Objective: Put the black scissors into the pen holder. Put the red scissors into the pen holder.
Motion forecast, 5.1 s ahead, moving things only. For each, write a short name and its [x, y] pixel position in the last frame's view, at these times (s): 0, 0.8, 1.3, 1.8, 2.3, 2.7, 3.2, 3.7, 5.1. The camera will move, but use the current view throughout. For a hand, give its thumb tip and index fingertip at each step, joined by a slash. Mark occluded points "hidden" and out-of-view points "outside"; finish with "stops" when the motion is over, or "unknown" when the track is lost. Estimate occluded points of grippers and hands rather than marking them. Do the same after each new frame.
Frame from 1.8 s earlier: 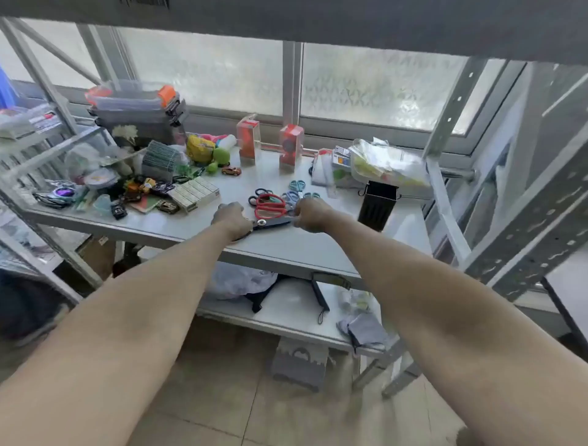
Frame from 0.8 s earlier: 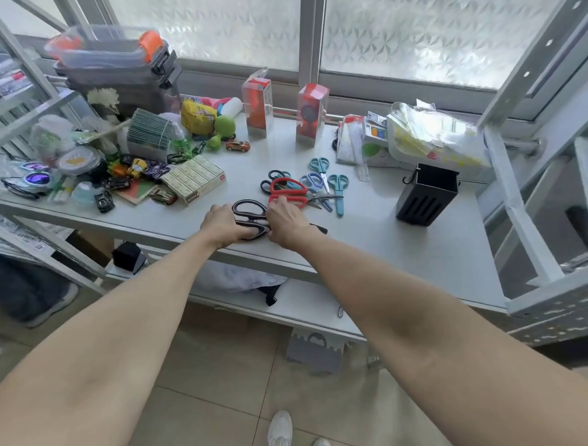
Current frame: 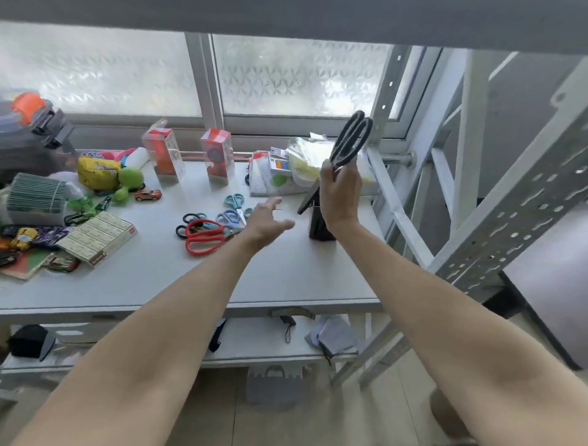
large black scissors: [340, 154] [326, 178] [314, 181] [307, 179] stops
red scissors: [210, 236] [210, 236] [210, 236] [210, 236] [210, 236] [196, 239] [257, 192] [374, 159] [324, 190]
left hand: [292, 222]/[280, 201] [322, 219]/[317, 195] [321, 220]/[317, 193] [290, 221]/[286, 208] [173, 239]/[171, 233] [175, 245]/[173, 236] [220, 223]/[223, 215] [320, 225]/[304, 187] [319, 224]/[313, 193]
right hand: [328, 163]/[330, 160] [319, 188]/[327, 175] [331, 175]/[322, 187] [315, 168]/[311, 182] [212, 229]/[206, 218] [219, 231]/[211, 223] [261, 206]/[263, 193] [360, 166]/[371, 153] [345, 168]/[334, 184]

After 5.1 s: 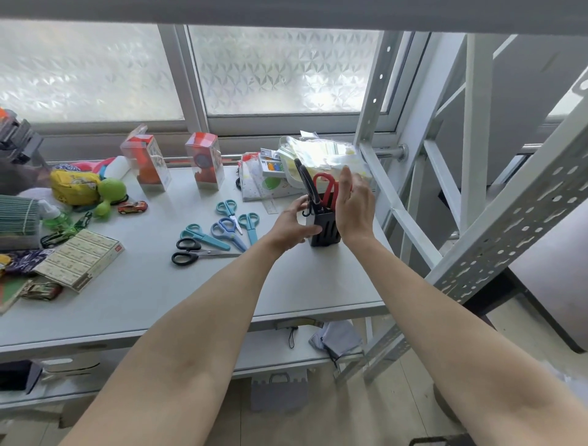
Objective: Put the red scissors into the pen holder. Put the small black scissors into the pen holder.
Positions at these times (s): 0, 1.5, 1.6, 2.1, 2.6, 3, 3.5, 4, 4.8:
small black scissors: [194, 253] [196, 262] [209, 264] [346, 217] [372, 160] [334, 182] [325, 191] [318, 200] [318, 200]
left hand: [320, 228]/[310, 196] [165, 270]/[166, 252] [170, 266]/[171, 249] [290, 237]/[279, 211] [325, 224]/[316, 196] [321, 225]/[314, 199] [317, 226]/[312, 200] [319, 229]/[313, 213] [188, 247]/[186, 236]
right hand: [345, 168]/[334, 186] [221, 257]/[207, 244] [233, 260]/[218, 245] [342, 225]/[348, 204] [360, 168]/[359, 169] [342, 175]/[342, 204] [330, 174]/[338, 207] [326, 181]/[331, 210] [230, 233]/[225, 222]

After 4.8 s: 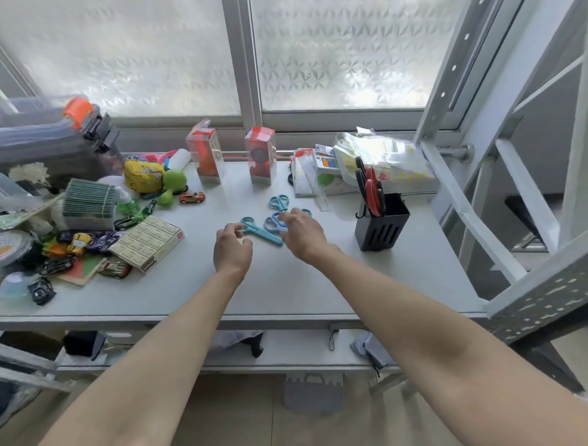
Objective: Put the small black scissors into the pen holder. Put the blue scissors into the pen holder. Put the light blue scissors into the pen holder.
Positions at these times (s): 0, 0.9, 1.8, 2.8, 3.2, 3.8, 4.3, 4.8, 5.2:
blue scissors: [277, 223] [296, 240] [401, 181] [394, 202] stops
light blue scissors with blade cover: [305, 213] [305, 213] [305, 213] [305, 213] [297, 217] [330, 242] [451, 174] [404, 192] [403, 200]
left hand: [245, 239]/[242, 228] [281, 249]/[290, 239] [378, 227]/[373, 206] [285, 231]/[286, 223] [272, 252]/[275, 241] [300, 243]/[303, 232] [374, 230]/[359, 199] [379, 229]/[371, 207] [379, 229]/[372, 206]
right hand: [285, 228]/[280, 217] [303, 257]/[300, 235] [403, 185]/[403, 185] [321, 217]/[321, 209] [302, 226]/[304, 211] [331, 252]/[338, 246] [442, 182]/[450, 179] [400, 195]/[409, 199] [409, 199]/[403, 204]

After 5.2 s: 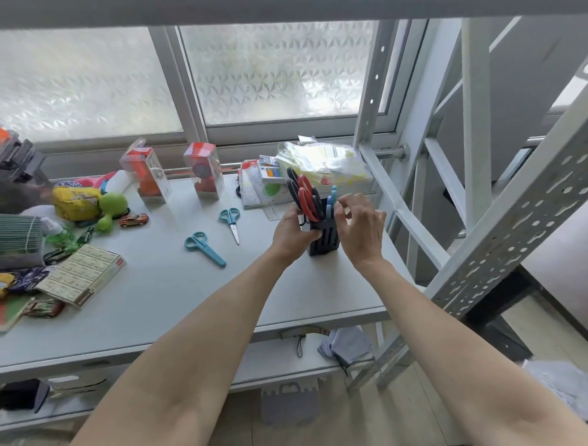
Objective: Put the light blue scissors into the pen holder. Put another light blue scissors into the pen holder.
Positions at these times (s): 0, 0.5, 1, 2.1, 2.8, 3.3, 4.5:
light blue scissors with blade cover: [203, 247] [203, 247] [198, 242] [327, 229] [353, 181] [346, 187] [339, 197]
left hand: [320, 233]/[312, 211] [281, 238]/[272, 216] [171, 270]/[169, 259] [291, 246]/[277, 217] [317, 233]/[312, 214] [321, 232]/[314, 210] [320, 233]/[311, 206]
right hand: [342, 202]/[339, 207] [333, 205]/[332, 214] [204, 246]/[204, 232] [317, 241]/[328, 224] [348, 186]/[359, 174] [343, 196]/[351, 182] [336, 198]/[340, 193]

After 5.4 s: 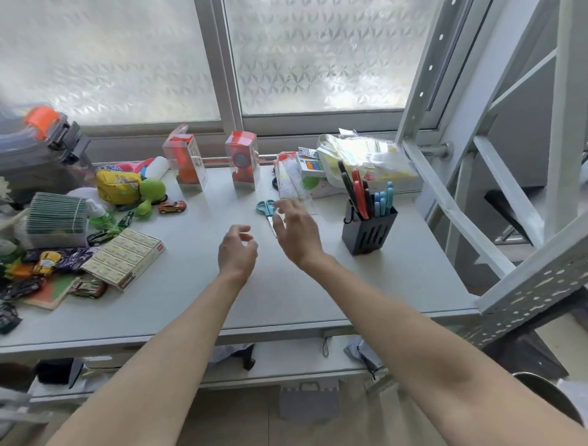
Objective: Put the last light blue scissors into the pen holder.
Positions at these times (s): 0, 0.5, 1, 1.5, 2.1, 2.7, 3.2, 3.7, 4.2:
light blue scissors with bare blades: [267, 211] [257, 217] [314, 236] [447, 175] [390, 160] [372, 187] [373, 189] [378, 189] [388, 189]
left hand: [252, 242]/[250, 229] [236, 250]/[238, 239] [277, 245]/[274, 229] [373, 234]/[357, 202] [370, 229]/[363, 205] [371, 228]/[363, 206] [369, 227]/[360, 204] [370, 229]/[363, 205] [367, 231]/[362, 211]
right hand: [277, 212]/[276, 203] [270, 217]/[267, 209] [318, 245]/[317, 239] [458, 165]/[437, 173] [391, 136]/[387, 154] [369, 168]/[377, 187] [375, 218]/[373, 186] [380, 211]/[378, 196] [380, 201]/[376, 193]

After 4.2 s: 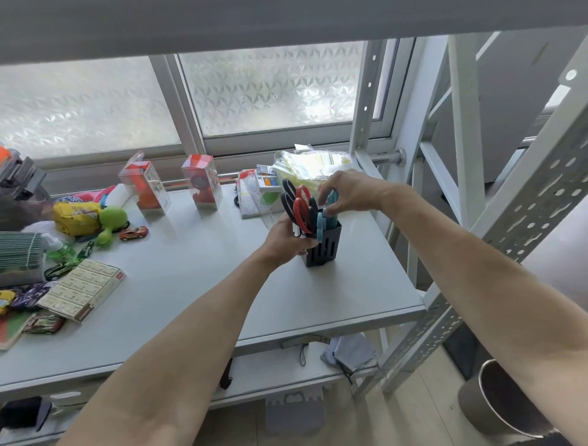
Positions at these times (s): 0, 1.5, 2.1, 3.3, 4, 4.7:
light blue scissors with bare blades: [327, 202] [325, 207] [320, 216] stops
black slotted pen holder: [322, 244] [322, 244] [322, 244] [316, 246] [310, 250] [309, 250]
left hand: [317, 241]/[313, 223] [326, 232]/[318, 225] [324, 237]/[314, 220] [314, 229]/[311, 220] [302, 240]/[301, 210] [297, 244]/[303, 227]
right hand: [323, 213]/[319, 206] [324, 201]/[317, 200] [330, 225]/[325, 198] [320, 241]/[319, 207] [308, 236]/[317, 206] [314, 240]/[316, 208]

